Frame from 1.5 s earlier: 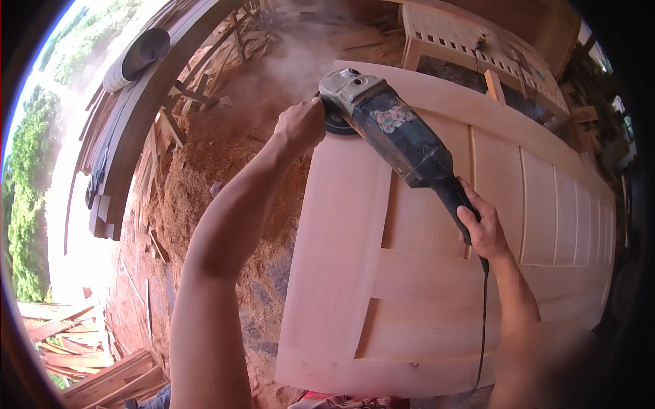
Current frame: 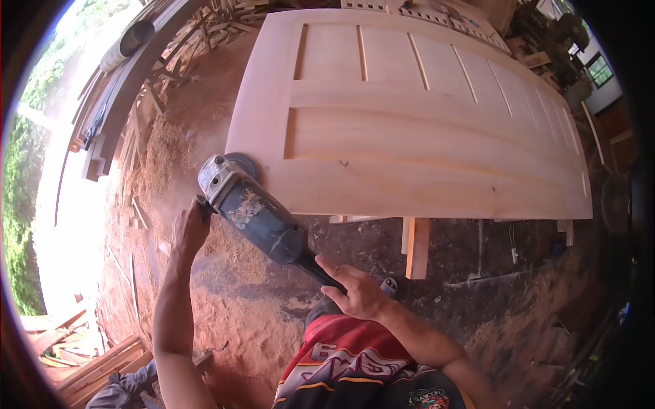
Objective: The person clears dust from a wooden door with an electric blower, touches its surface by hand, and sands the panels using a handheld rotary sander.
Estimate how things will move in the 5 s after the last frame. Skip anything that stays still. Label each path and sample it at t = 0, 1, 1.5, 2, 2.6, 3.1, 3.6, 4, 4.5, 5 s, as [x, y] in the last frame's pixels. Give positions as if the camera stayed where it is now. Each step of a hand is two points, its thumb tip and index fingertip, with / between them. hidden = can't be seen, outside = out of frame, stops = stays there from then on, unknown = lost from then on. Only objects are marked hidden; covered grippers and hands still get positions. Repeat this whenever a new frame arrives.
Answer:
handheld rotary sander: [251, 215] [475, 231] [478, 233] [407, 234] [460, 248] [485, 234] [268, 199] [413, 212] [553, 231] [530, 228]
left hand: [209, 208]/[205, 205] [433, 215]/[429, 211] [433, 214]/[431, 209] [348, 222]/[343, 217] [412, 232]/[408, 229] [442, 215]/[442, 204] [224, 209]/[217, 200] [355, 200]/[347, 198] [537, 207]/[536, 203] [506, 210]/[504, 206]
right hand: [326, 291]/[323, 256] [500, 301]/[503, 282] [496, 306]/[499, 289] [458, 304]/[460, 280] [489, 314]/[493, 296] [498, 305]/[502, 287] [354, 265]/[349, 233] [469, 280]/[469, 255] [553, 288]/[553, 277] [542, 287]/[542, 271]

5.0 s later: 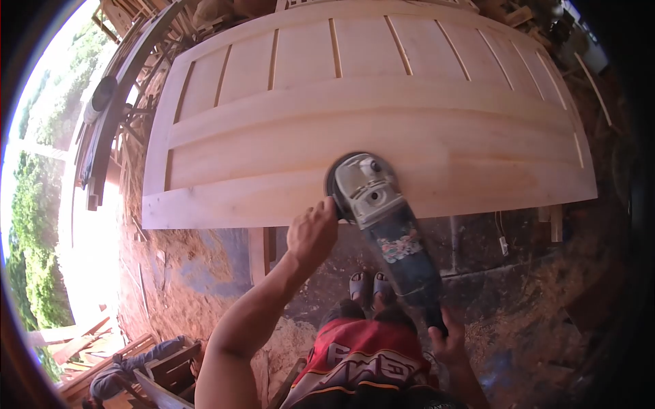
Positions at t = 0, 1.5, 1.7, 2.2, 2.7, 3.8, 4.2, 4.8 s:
handheld rotary sander: [394, 239] [494, 237] [527, 236] [569, 224] [465, 223] [599, 215] [550, 210] [587, 209]
left hand: [329, 218]/[326, 212] [448, 221]/[445, 218] [490, 214]/[487, 212] [552, 193]/[552, 188] [407, 211]/[402, 206] [588, 189]/[587, 186] [521, 196]/[518, 193] [573, 197]/[571, 194]
right hand: [430, 329]/[439, 304] [526, 306]/[526, 287] [543, 302]/[543, 287] [562, 294]/[563, 284] [511, 291]/[513, 264] [596, 268]/[595, 260] [574, 262]/[574, 242] [599, 256]/[599, 242]

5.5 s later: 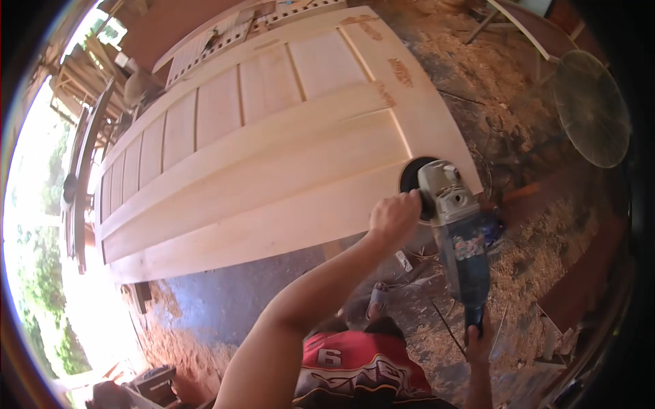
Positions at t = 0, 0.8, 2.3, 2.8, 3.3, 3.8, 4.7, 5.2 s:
handheld rotary sander: [463, 241] [225, 282] [479, 224] [463, 213] [502, 210] [288, 263] [509, 234] [316, 268]
left hand: [408, 209]/[406, 204] [199, 284]/[196, 284] [429, 206]/[424, 201] [412, 196]/[407, 195] [453, 182]/[450, 179] [242, 259]/[238, 258] [469, 203]/[467, 199] [258, 266]/[257, 264]
right hand: [472, 325]/[480, 305] [289, 329]/[280, 304] [507, 299]/[511, 276] [503, 285]/[507, 260] [521, 281]/[521, 265] [361, 322]/[358, 291] [521, 306]/[524, 289] [382, 332]/[385, 305]

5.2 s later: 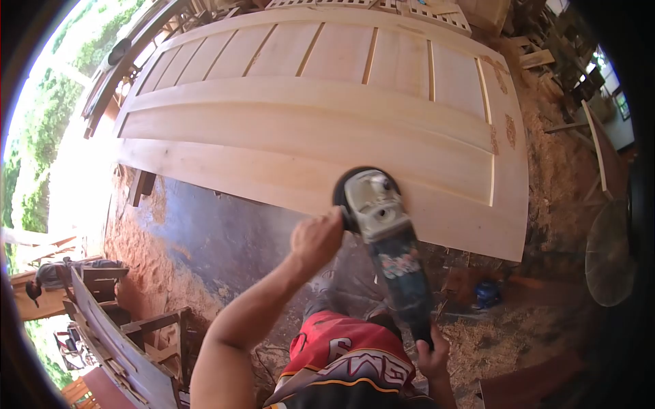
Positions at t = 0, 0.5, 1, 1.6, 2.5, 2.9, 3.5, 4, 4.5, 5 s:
handheld rotary sander: [395, 256] [316, 228] [446, 270] [502, 288] [508, 282] [529, 280] [455, 255] [227, 193] [150, 163] [120, 153]
left hand: [334, 225]/[331, 222] [264, 208]/[258, 208] [387, 244]/[384, 243] [467, 259]/[465, 257] [484, 251]/[483, 243] [510, 242]/[508, 238] [400, 230]/[403, 219] [197, 183]/[197, 180] [136, 169]/[137, 168] [109, 163]/[110, 162]
right hand: [419, 340]/[429, 317] [368, 309]/[376, 281] [469, 341]/[476, 319] [501, 353]/[507, 337] [499, 353]/[509, 336] [516, 346]/[518, 334] [458, 339]/[469, 319] [260, 275]/[274, 247] [163, 207]/[173, 189] [130, 178]/[135, 163]

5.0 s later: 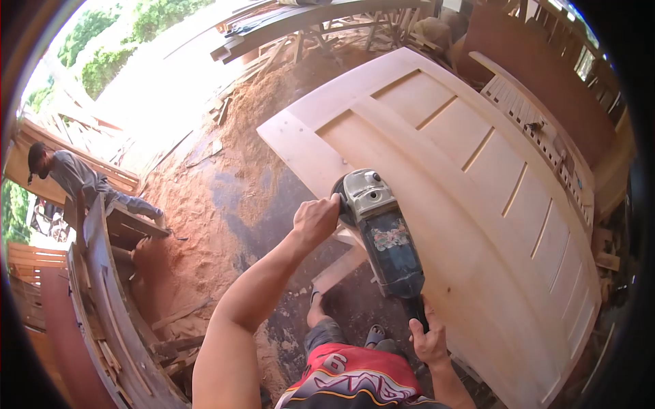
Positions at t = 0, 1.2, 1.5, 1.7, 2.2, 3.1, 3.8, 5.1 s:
handheld rotary sander: [387, 235] [450, 179] [520, 294] [531, 315] [503, 257] [559, 367] [540, 305] [555, 386]
left hand: [330, 210]/[329, 207] [418, 145]/[418, 142] [507, 247]/[506, 245] [521, 271]/[522, 269] [480, 221]/[479, 215] [564, 338]/[564, 336] [527, 274]/[525, 270] [562, 359]/[563, 357]
right hand: [413, 320]/[424, 296] [450, 249]/[461, 240] [492, 360]/[499, 351] [501, 373]/[508, 364] [493, 337]/[508, 318] outside/[534, 405] [530, 366]/[540, 351] outside

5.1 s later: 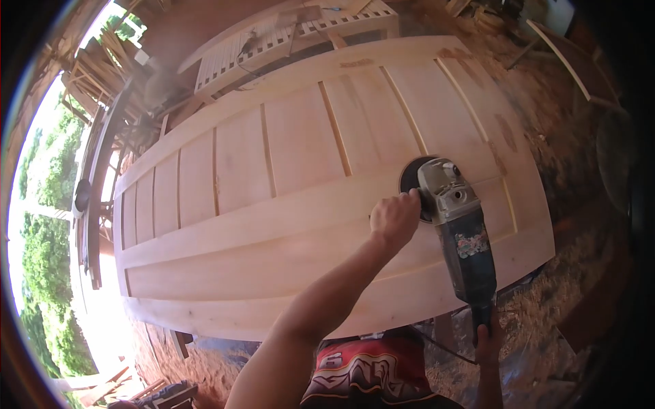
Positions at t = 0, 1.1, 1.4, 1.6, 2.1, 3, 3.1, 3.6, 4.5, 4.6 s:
handheld rotary sander: [465, 238] [228, 273] [341, 260] [440, 248] [364, 245] [277, 250] [330, 244] [529, 197] [394, 224] [400, 222]
left hand: [406, 208]/[405, 205] [201, 265]/[199, 264] [282, 247]/[281, 246] [377, 226]/[374, 222] [296, 236]/[294, 230] [237, 246]/[232, 241] [278, 238]/[272, 231] [487, 171]/[483, 164] [333, 215]/[329, 212] [340, 214]/[335, 211]
right hand: [481, 326]/[487, 304] [276, 329]/[277, 304] [399, 334]/[410, 306] [470, 329]/[481, 307] [418, 328]/[430, 307] [331, 321]/[335, 293] [387, 321]/[393, 293] [544, 275]/[544, 260] [461, 296]/[461, 262] [469, 293]/[468, 261]

